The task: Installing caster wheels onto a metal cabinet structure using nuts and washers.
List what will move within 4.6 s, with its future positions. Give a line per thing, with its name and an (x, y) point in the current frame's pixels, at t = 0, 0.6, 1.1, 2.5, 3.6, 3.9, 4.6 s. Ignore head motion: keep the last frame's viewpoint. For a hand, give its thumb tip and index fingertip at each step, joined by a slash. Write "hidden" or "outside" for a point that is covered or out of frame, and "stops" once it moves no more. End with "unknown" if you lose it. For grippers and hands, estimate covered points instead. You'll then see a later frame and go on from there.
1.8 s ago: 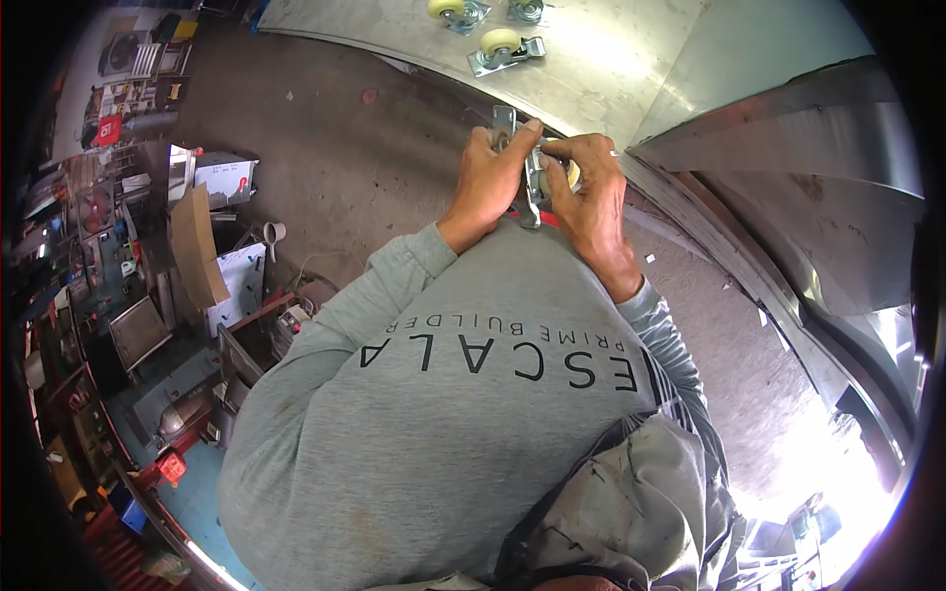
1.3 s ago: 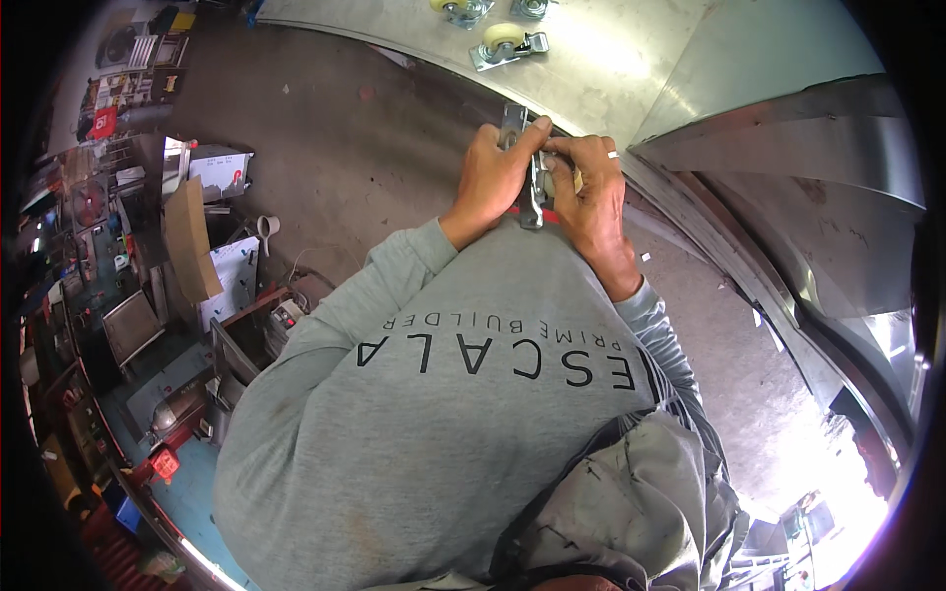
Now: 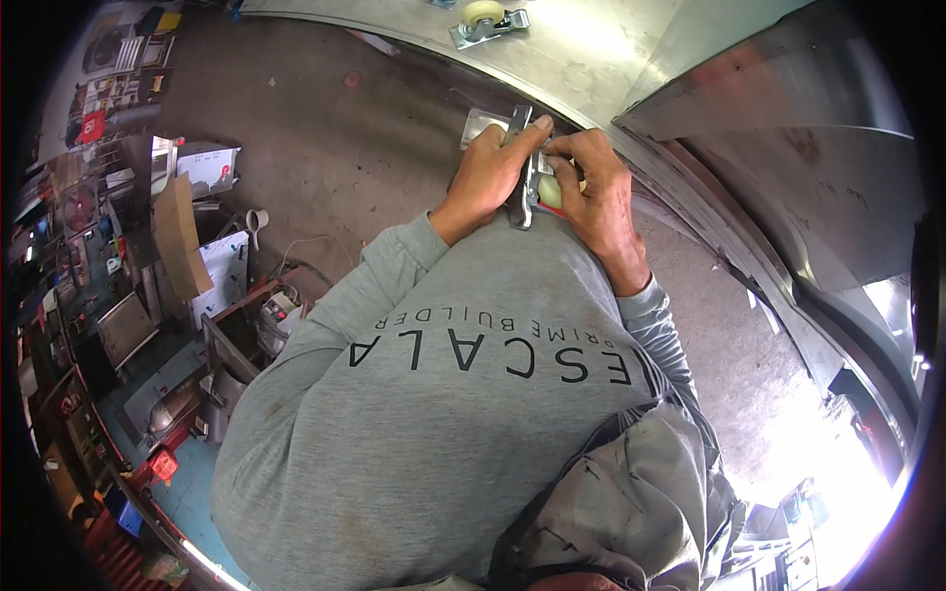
cream caster wheel with brake: (532, 171) (552, 183) (563, 184) (568, 184) (529, 164) (484, 134) (556, 67)
left hand: (545, 120)/(539, 157) (570, 136)/(552, 162) (578, 129)/(567, 158) (588, 137)/(554, 164) (556, 124)/(522, 146) (495, 86)/(481, 112) (499, 59)/(483, 21)
right hand: (560, 157)/(555, 143) (583, 174)/(576, 163) (586, 168)/(588, 156) (602, 179)/(596, 162) (557, 149)/(564, 141) (595, 145)/(592, 160) (562, 66)/(585, 63)

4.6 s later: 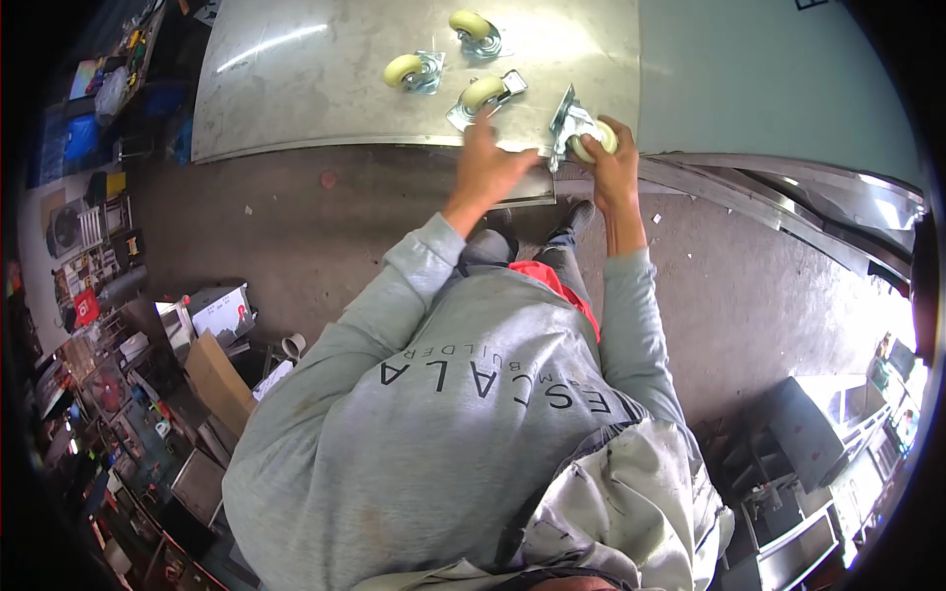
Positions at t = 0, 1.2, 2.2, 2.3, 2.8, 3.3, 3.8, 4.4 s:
cream caster wheel with brake: (486, 98) (463, 161) (495, 203) (498, 206) (517, 225) (518, 250) stops
left hand: (534, 147)/(493, 106) (418, 120)/(484, 112) (461, 168)/(532, 176) (462, 167)/(526, 176) (507, 156)/(567, 174) (530, 202)/(558, 214) (524, 203)/(553, 217) (533, 199)/(556, 235)
right hand: (585, 128)/(598, 114) (578, 193)/(580, 188) (540, 219)/(549, 212) (543, 226)/(546, 212) (554, 232)/(544, 222) (552, 251)/(536, 245) (555, 262)/(539, 255) (551, 253)/(549, 243)

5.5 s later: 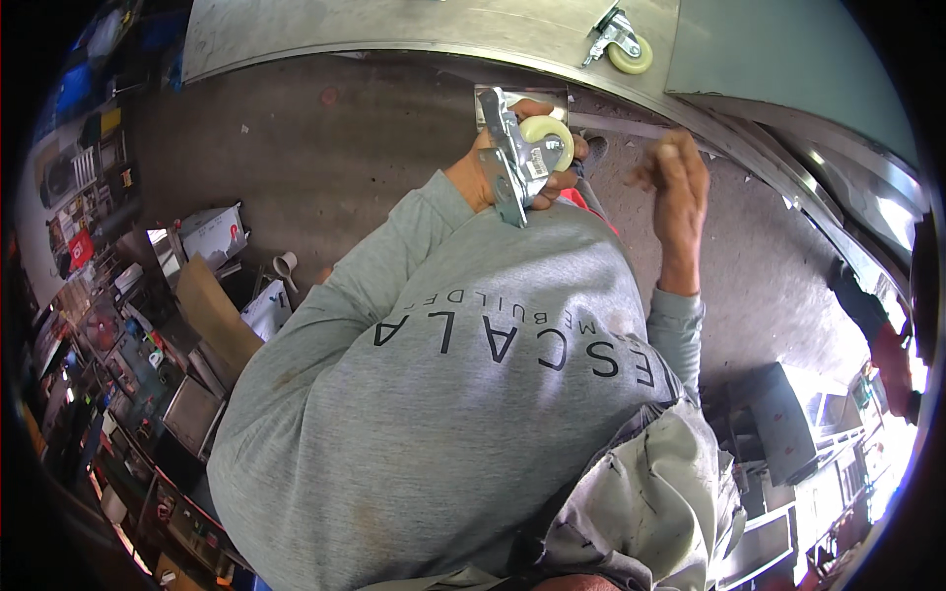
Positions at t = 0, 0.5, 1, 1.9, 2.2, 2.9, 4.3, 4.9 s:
cream caster wheel with brake: (525, 155) (522, 90) outside outside stops
cream swivel caster wheel without brake: outside outside outside outside (483, 24) (515, 65) (485, 89) (506, 78)
left hand: (546, 99)/(584, 149) (517, 33)/(542, 50) outside outside (502, 52)/outside (493, 99)/outside (454, 45)/(512, 45) (511, 90)/(505, 40)
right hand: (661, 142)/(652, 147) (648, 175)/(656, 178) (661, 167)/(654, 154) (615, 79)/(612, 44) (523, 51)/(515, 10) (526, 109)/(552, 42) (548, 110)/(556, 96) (558, 94)/(560, 81)

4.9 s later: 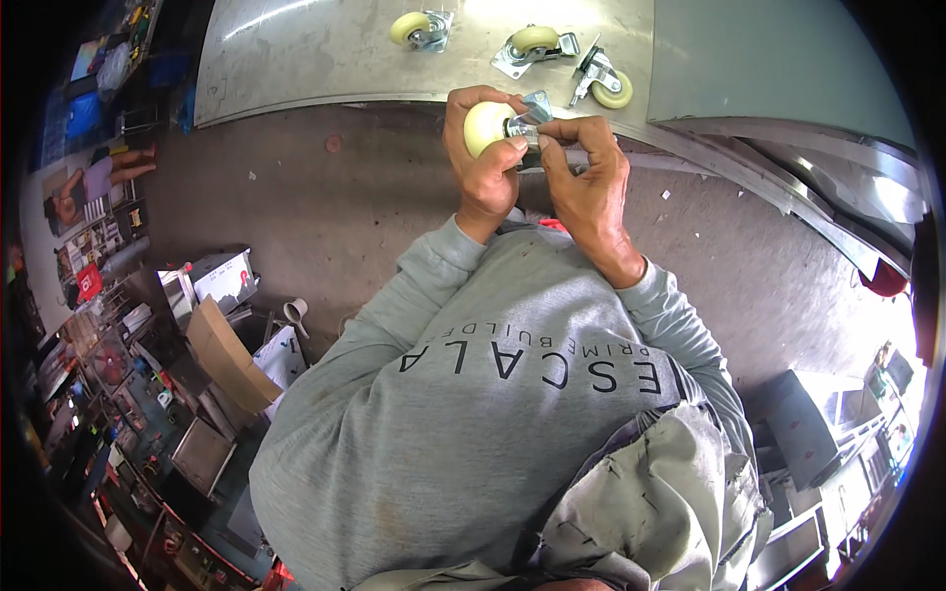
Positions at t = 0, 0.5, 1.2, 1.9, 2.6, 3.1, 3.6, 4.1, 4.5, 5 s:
cream swivel caster wheel without brake: (506, 129) (504, 130) (514, 140) (505, 130) (515, 137) (512, 136) (514, 147) (508, 146) (506, 148) (508, 154)
left hand: (511, 139)/(503, 95) (511, 141)/(497, 93) (533, 153)/(511, 104) (503, 137)/(491, 90) (523, 149)/(517, 102) (517, 146)/(510, 100) (524, 157)/(514, 117) (509, 153)/(504, 111) (517, 157)/(507, 116) (526, 168)/(510, 122)
right hand: (550, 138)/(551, 127) (544, 146)/(552, 132) (553, 139)/(573, 117) (553, 141)/(563, 121) (546, 143)/(556, 138) (552, 151)/(563, 133) (551, 159)/(562, 143) (550, 159)/(558, 145) (542, 161)/(543, 148) (542, 163)/(540, 155)

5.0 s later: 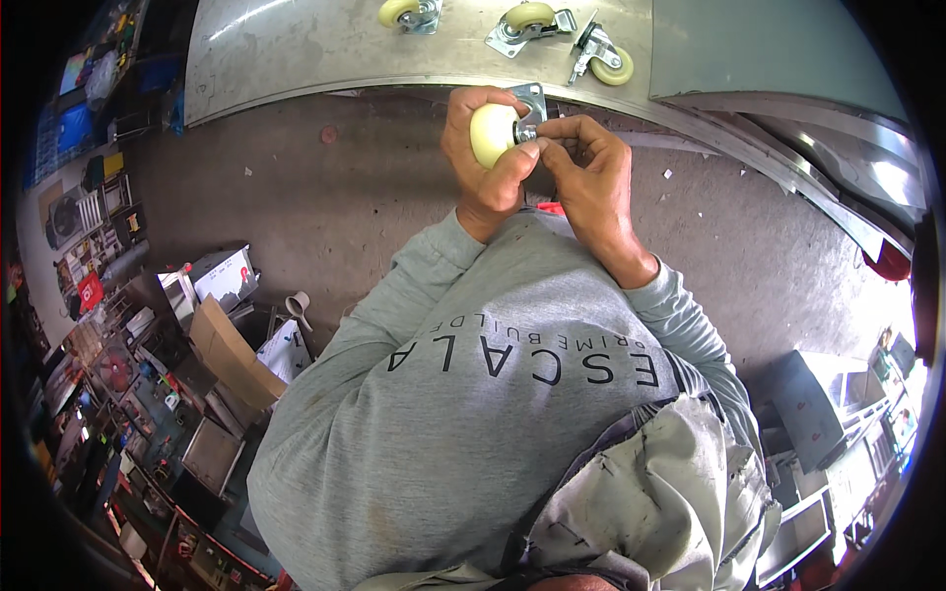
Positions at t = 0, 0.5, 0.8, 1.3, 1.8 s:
left hand: (527, 144)/(508, 96) (538, 149)/(521, 101) (538, 150)/(522, 102) (504, 127)/(508, 89) (505, 106)/(530, 103)
right hand: (544, 139)/(541, 130) (549, 140)/(548, 132) (551, 138)/(549, 133) (566, 137)/(569, 122) (559, 157)/(551, 146)

